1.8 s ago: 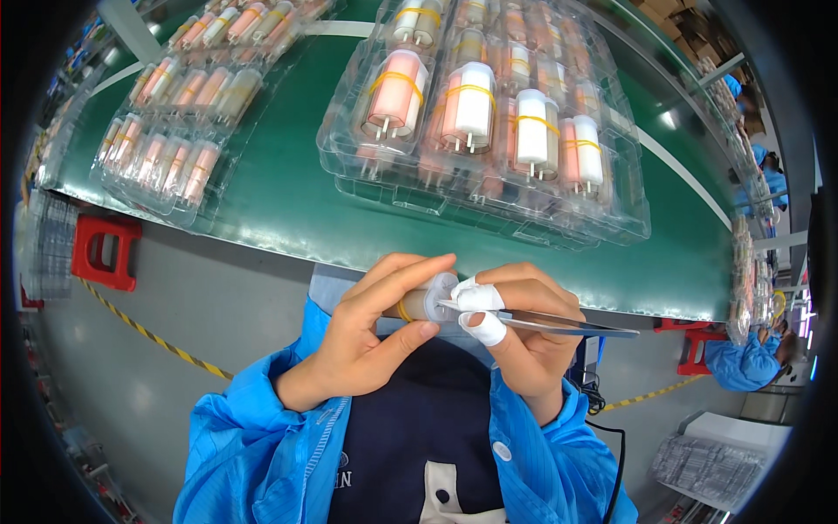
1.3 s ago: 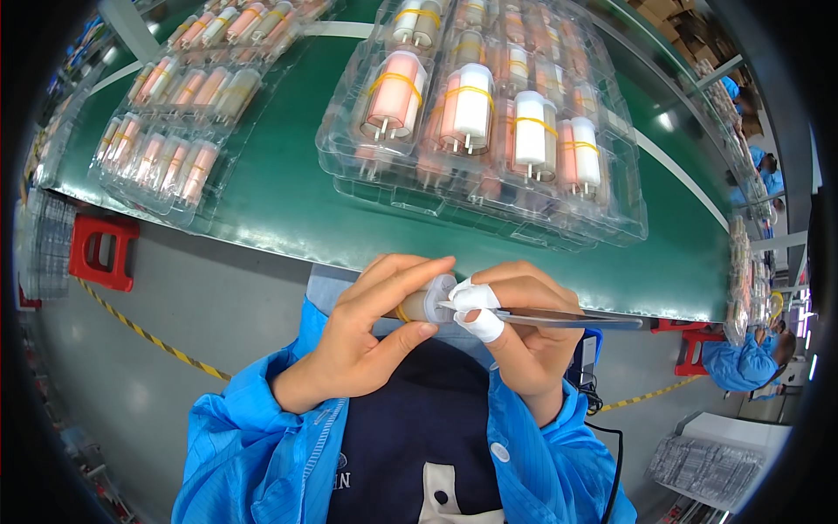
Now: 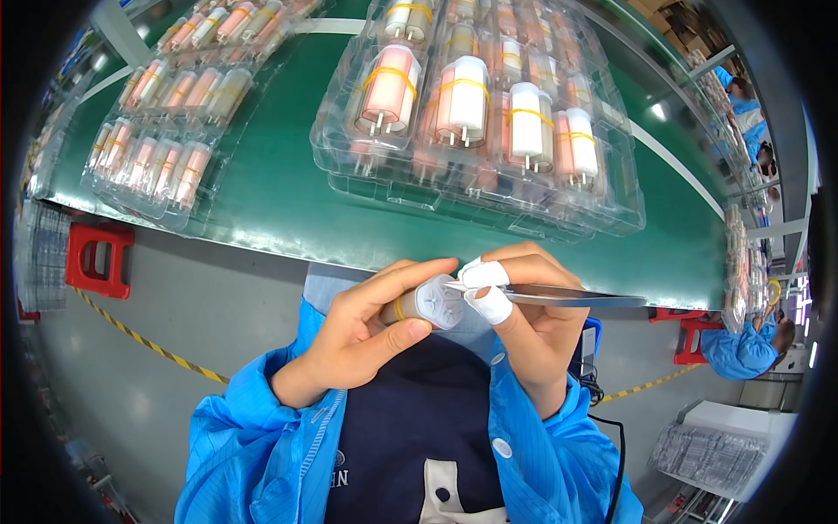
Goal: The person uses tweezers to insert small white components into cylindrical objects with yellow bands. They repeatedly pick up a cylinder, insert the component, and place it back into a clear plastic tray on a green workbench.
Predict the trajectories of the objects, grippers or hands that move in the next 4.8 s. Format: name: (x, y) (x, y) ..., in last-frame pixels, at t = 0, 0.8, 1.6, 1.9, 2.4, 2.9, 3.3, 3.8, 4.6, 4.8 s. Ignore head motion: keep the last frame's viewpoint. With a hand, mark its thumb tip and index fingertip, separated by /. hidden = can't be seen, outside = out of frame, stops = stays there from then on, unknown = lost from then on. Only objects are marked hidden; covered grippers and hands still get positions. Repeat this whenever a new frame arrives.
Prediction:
metal tweezers: (543, 296) (535, 326) (538, 314) (536, 312) (540, 314) (539, 311) stops
yellow-banded cylinder bundle: (423, 304) (407, 324) (417, 320) (417, 317) (420, 317) (422, 312) (424, 312) (421, 299) stops
left hand: (432, 326)/(449, 260) (381, 332)/(442, 293) (409, 345)/(448, 290) (416, 340)/(443, 284) (427, 345)/(446, 282) (429, 342)/(441, 276) (435, 336)/(443, 276) (446, 337)/(442, 268) (441, 325)/(443, 269) (441, 321)/(444, 268)
right hand: (475, 297)/(478, 277) (454, 343)/(471, 302) (476, 321)/(484, 292) (471, 314)/(479, 288) (477, 310)/(485, 291) (472, 307)/(476, 291) (470, 300)/(466, 288) (478, 309)/(487, 284) (473, 304)/(478, 281) (471, 300)/(478, 281)

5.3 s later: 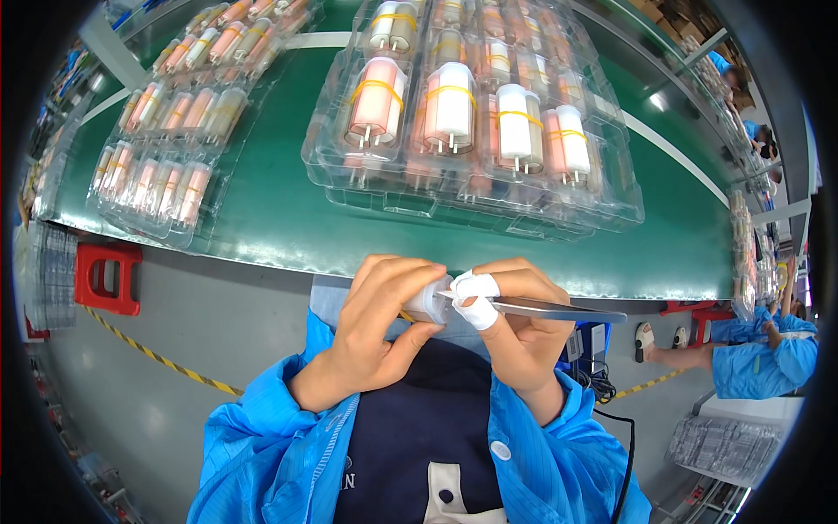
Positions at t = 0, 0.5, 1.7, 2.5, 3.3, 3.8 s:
metal tweezers: (532, 308) (541, 271) (546, 300) (547, 309) (548, 298) (547, 305)
left hand: (441, 326)/(441, 271) (448, 332)/(450, 278) (449, 339)/(440, 279) stops
right hand: (464, 304)/(469, 285) (481, 290)/(477, 279) (480, 301)/(484, 282) stops

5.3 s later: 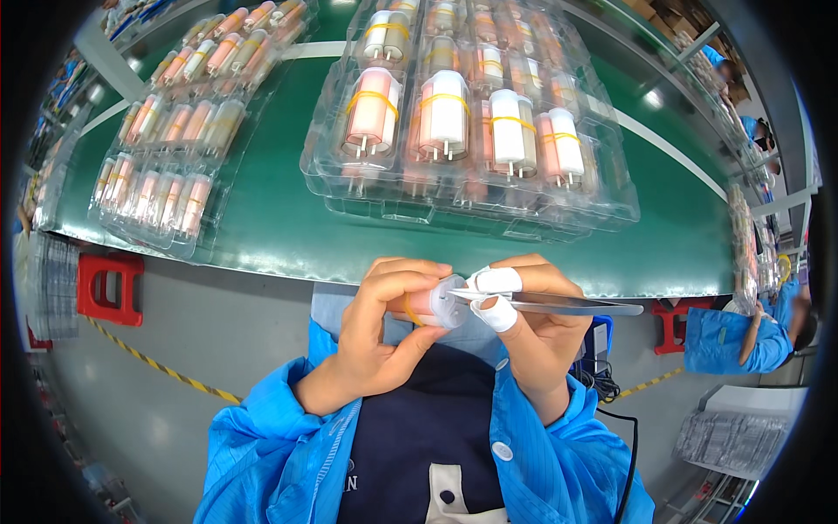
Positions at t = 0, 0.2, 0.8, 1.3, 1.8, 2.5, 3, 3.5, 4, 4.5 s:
metal tweezers: (545, 303) (543, 299) (543, 302) (539, 292) (538, 290) (543, 298) (544, 302) (543, 297) (555, 304) (598, 292)
left hand: (446, 327)/(430, 278) (446, 324)/(432, 280) (448, 324)/(436, 279) (445, 319)/(436, 278) (440, 315)/(440, 276) (444, 322)/(428, 276) (443, 320)/(430, 278) (442, 316)/(433, 277) (444, 319)/(435, 276) (440, 323)/(449, 295)
right hand: (479, 306)/(488, 279) (477, 303)/(484, 280) (480, 305)/(486, 284) (477, 296)/(479, 278) (474, 293)/(475, 279) (477, 305)/(479, 283) (475, 306)/(476, 283) (479, 303)/(478, 280) (483, 307)/(482, 285) (488, 316)/(486, 297)

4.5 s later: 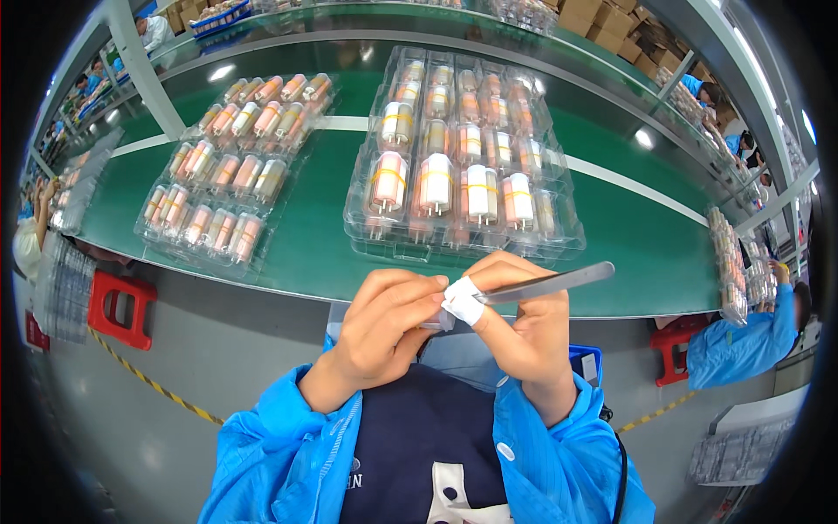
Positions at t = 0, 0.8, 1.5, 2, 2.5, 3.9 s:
metal tweezers: (530, 287) (570, 258) (562, 243) (562, 249) (556, 243) (613, 237)
yellow-banded cylinder bundle: (431, 313) (450, 269) (456, 254) (456, 256) (454, 257) (465, 194)
left hand: (435, 324)/(439, 295) (462, 300)/(448, 239) (460, 276)/(455, 229) (463, 278)/(452, 233) (457, 276)/(456, 235) (493, 220)/(494, 155)
right hand: (462, 305)/(459, 292) (506, 266)/(512, 241) (500, 247)/(505, 226) (499, 251)/(502, 231) (490, 247)/(490, 228) (576, 233)/(581, 217)

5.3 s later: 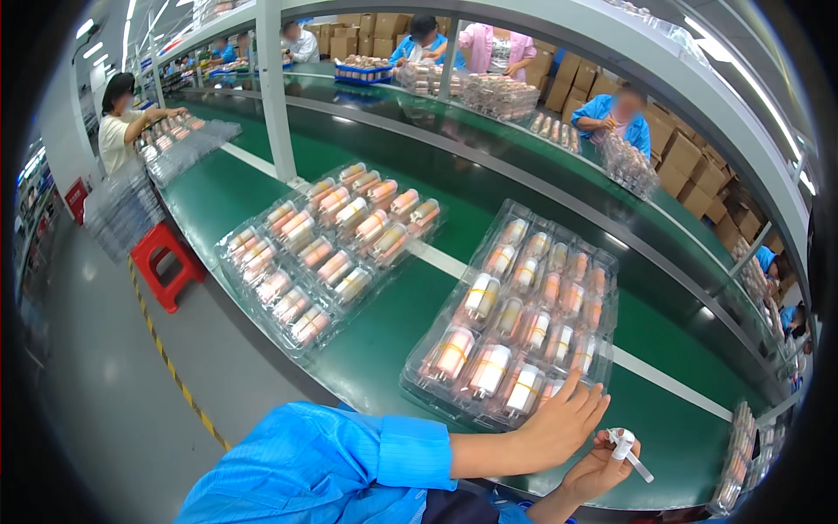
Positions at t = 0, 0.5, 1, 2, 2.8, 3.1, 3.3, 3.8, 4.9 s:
metal tweezers: (631, 458) (630, 463) (636, 458) (539, 456) (532, 456) (533, 456) (533, 456) (537, 450) (539, 444)
yellow-banded cylinder bundle: (258, 258) (258, 258) (252, 252) (454, 435) stops
left hand: (581, 433)/(603, 398) (567, 459)/(594, 409) (268, 260)/(257, 237) (455, 458)/(477, 413) (457, 458)/(475, 413) (458, 456)/(475, 410) (459, 458)/(476, 412) stops
right hand: (626, 446)/(623, 436) (625, 452)/(626, 442) (628, 450)/(632, 437) (489, 458)/(506, 436) (482, 450)/(492, 432) (482, 449)/(491, 432) (483, 450)/(493, 436) (482, 443)/(483, 434) (495, 441)/(504, 426)

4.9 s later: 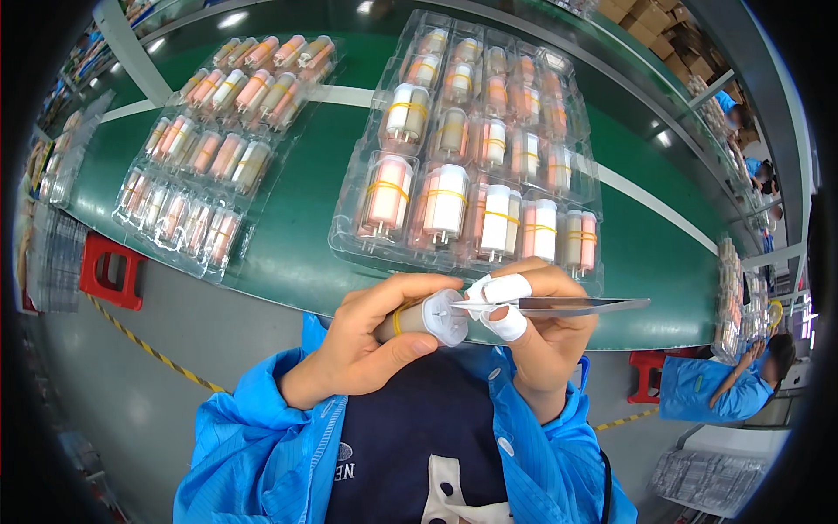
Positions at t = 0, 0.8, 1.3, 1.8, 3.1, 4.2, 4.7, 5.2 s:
metal tweezers: (550, 307) (547, 306) (546, 306) (544, 306) (545, 317) (541, 316) (538, 319) (545, 306)
right hand: (485, 314)/(492, 288) (482, 311)/(488, 288) (480, 311)/(485, 289) (474, 308)/(476, 293) (483, 319)/(489, 294) (481, 321)/(487, 300) (475, 319)/(477, 302) (484, 314)/(493, 293)

